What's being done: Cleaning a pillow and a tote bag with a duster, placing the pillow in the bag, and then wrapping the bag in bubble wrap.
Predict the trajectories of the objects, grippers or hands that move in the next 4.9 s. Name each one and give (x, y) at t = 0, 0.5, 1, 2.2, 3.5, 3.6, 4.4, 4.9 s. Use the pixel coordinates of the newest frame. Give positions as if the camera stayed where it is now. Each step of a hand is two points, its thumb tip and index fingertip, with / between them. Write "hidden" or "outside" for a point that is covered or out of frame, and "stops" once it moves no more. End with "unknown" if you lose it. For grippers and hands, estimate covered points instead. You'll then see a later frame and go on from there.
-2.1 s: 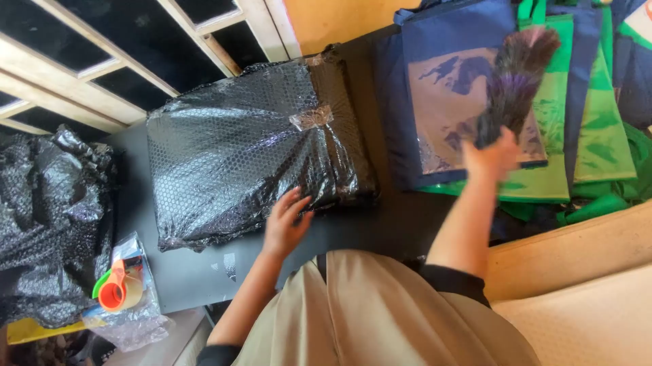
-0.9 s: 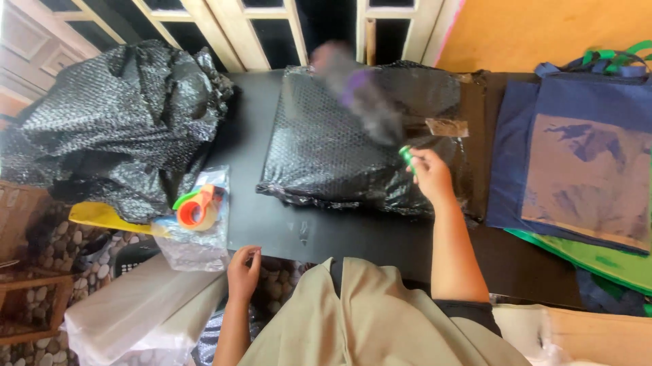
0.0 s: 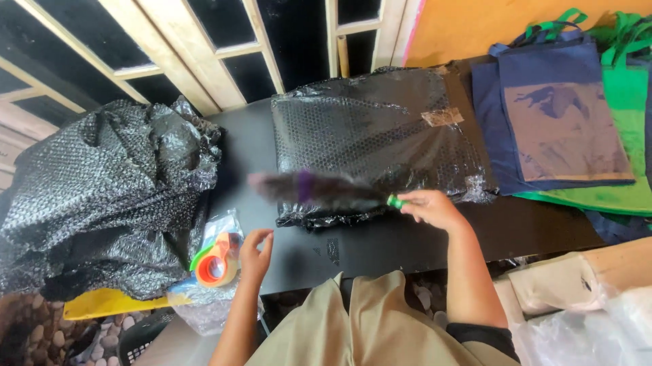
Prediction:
black plastic-wrapped pillow: (379, 144) (379, 144) (379, 144) (379, 144) (379, 144) (376, 149) (408, 186) (373, 131)
feather duster with green handle: (336, 193) (359, 174) (385, 149) (420, 161) (526, 140) (533, 148) (542, 151) (542, 151)
left hand: (270, 235)/(272, 231) (321, 181)/(308, 181) (320, 178)/(309, 158) (320, 179)/(308, 160) (295, 177)/(284, 166) (283, 179)/(271, 172) (212, 244)/(217, 212) (281, 191)/(266, 196)
right hand: (407, 209)/(402, 197) (440, 198)/(434, 187) (466, 187)/(459, 175) (494, 197)/(490, 186) (522, 193)/(530, 186) (520, 192)/(526, 189) (650, 174)/(630, 123) (468, 158)/(484, 153)

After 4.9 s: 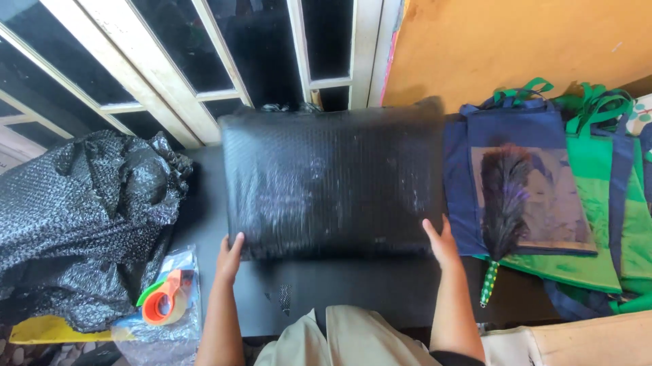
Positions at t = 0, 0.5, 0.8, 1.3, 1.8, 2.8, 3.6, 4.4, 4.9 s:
black plastic-wrapped pillow: (334, 183) (333, 194) (323, 216) stops
feather duster with green handle: (502, 216) (502, 216) (503, 214) (496, 197) (299, 217) (277, 229) (347, 182) (331, 212) (335, 241)
left hand: (241, 232)/(229, 235) (243, 243)/(230, 252) (233, 274)/(213, 272) (287, 269)/(278, 242) stops
right hand: (424, 218)/(444, 213) (425, 226)/(441, 226) (473, 261)/(493, 252) (467, 238)/(484, 235) (362, 238)/(357, 225) (346, 242)/(345, 231) (392, 242)/(398, 228) (397, 256)/(398, 247) (413, 283)/(410, 272)

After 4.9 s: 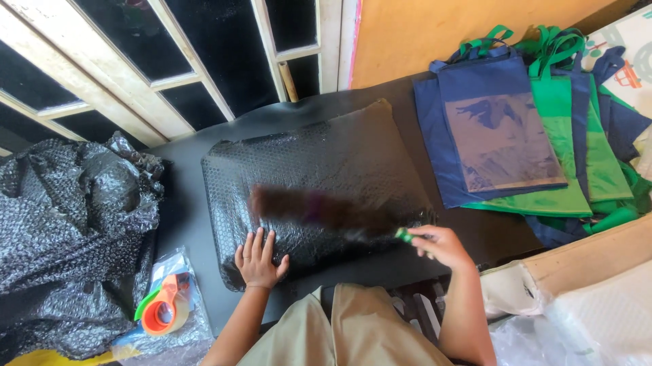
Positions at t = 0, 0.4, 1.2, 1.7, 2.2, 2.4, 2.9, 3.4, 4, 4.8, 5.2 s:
black plastic-wrapped pillow: (314, 193) (314, 193) (314, 193) (317, 195) (328, 205) (332, 217) outside outside hidden hidden hidden
feather duster with green handle: (336, 216) (384, 168) (377, 193) (462, 176) (449, 169) stops
navy tote bag with clear panel: (487, 128) (487, 128) (487, 128) (487, 128) (487, 128) (487, 128) (487, 128) (487, 128) (487, 128) (506, 71) (311, 186)
left hand: (288, 255)/(274, 232) (289, 254)/(274, 230) (289, 253)/(275, 230) (239, 217)/(204, 230) (255, 260)/(233, 274) (271, 309)/(246, 316) outside outside (327, 261)/(324, 252) (333, 246)/(331, 242) (310, 258)/(328, 255)
right hand: (415, 241)/(410, 232) (437, 226)/(439, 215) (440, 227)/(437, 219) (466, 198)/(473, 195) (393, 167)/(409, 157) (405, 177)/(407, 165) (300, 291)/(273, 260) (301, 313)/(279, 302) (442, 196)/(455, 179) (462, 129)/(463, 120) (329, 254)/(317, 250)

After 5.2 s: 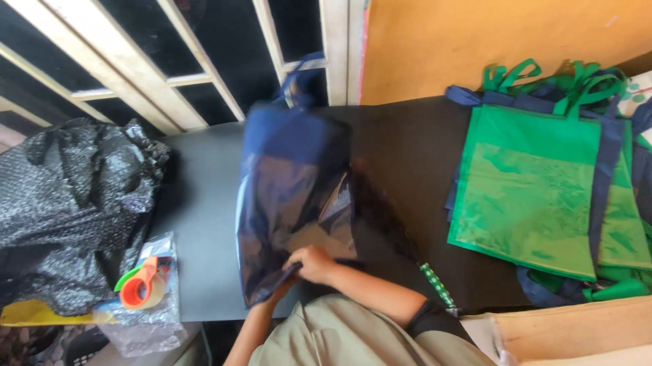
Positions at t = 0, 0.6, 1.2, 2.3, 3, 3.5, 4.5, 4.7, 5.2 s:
feather duster with green handle: (395, 226) (395, 226) (386, 227) (510, 182) (243, 264) (225, 255) (277, 271) (306, 218) (299, 228)
navy tote bag with clear panel: (295, 198) (266, 217) (266, 221) (293, 199) (286, 214) stops
left hand: (290, 268)/(308, 268) (205, 248)/(209, 250) (200, 268)/(181, 254) (207, 243)/(178, 236) (261, 289)/(239, 278) (260, 288)/(241, 260) (298, 291)/(293, 265) (304, 280)/(302, 255) (298, 277)/(300, 255)
right hand: (298, 269)/(286, 263) (320, 275)/(307, 261) (423, 270)/(438, 265) (440, 234)/(446, 247) (324, 258)/(317, 250) (310, 249)/(302, 240) (356, 265)/(347, 256) (372, 243)/(368, 231) (365, 245)/(361, 235)

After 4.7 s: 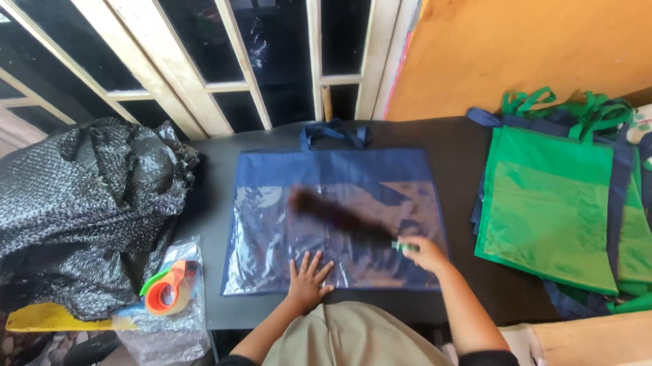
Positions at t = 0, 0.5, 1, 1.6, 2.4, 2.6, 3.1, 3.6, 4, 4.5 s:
feather duster with green handle: (351, 224) (345, 233) (345, 222) (422, 209) (381, 217) (380, 240) (512, 201) (496, 213) stops
navy tote bag with clear panel: (334, 221) (334, 221) (334, 221) (334, 221) (334, 221) (334, 221) (339, 219) (332, 206) (335, 148) (341, 226)
left hand: (334, 288)/(332, 263) (328, 285)/(330, 263) (323, 284)/(325, 264) (323, 285)/(325, 264) (325, 285)/(325, 262) (325, 284)/(325, 262) (252, 228)/(238, 225) (252, 208)/(254, 214) (226, 182)/(224, 178) (227, 243)/(230, 241)
right hand: (403, 252)/(398, 240) (397, 255)/(391, 245) (393, 246)/(392, 235) (446, 261)/(447, 253) (426, 270)/(425, 258) (430, 277)/(428, 268) (484, 247)/(495, 240) (417, 191)/(422, 188) (457, 173)/(465, 167) (440, 225)/(432, 230)

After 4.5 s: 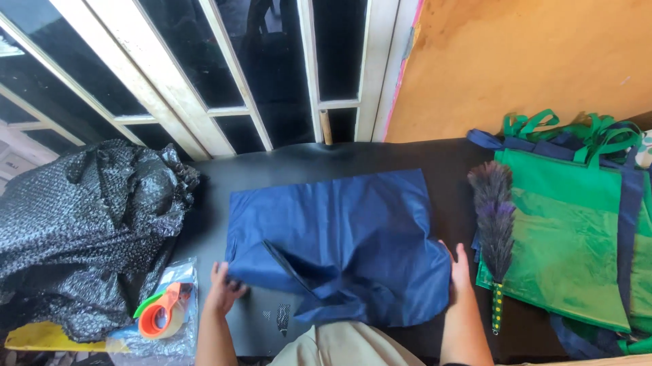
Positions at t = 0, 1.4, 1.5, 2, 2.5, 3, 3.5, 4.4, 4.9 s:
feather duster with green handle: (496, 239) (403, 201) (327, 211) (300, 201) (294, 207) (274, 242) (308, 272) (340, 219) (381, 217)
left hand: (222, 264)/(227, 261) (252, 304)/(230, 293) (265, 303)/(236, 288) (265, 305)/(238, 290) stops
right hand: (440, 249)/(432, 254) (415, 263)/(417, 262) (382, 265)/(381, 265) (344, 236)/(343, 229) (350, 238)/(347, 233) (338, 250)/(338, 243) (382, 266)/(379, 264) (388, 265)/(385, 263) (411, 260)/(411, 257)

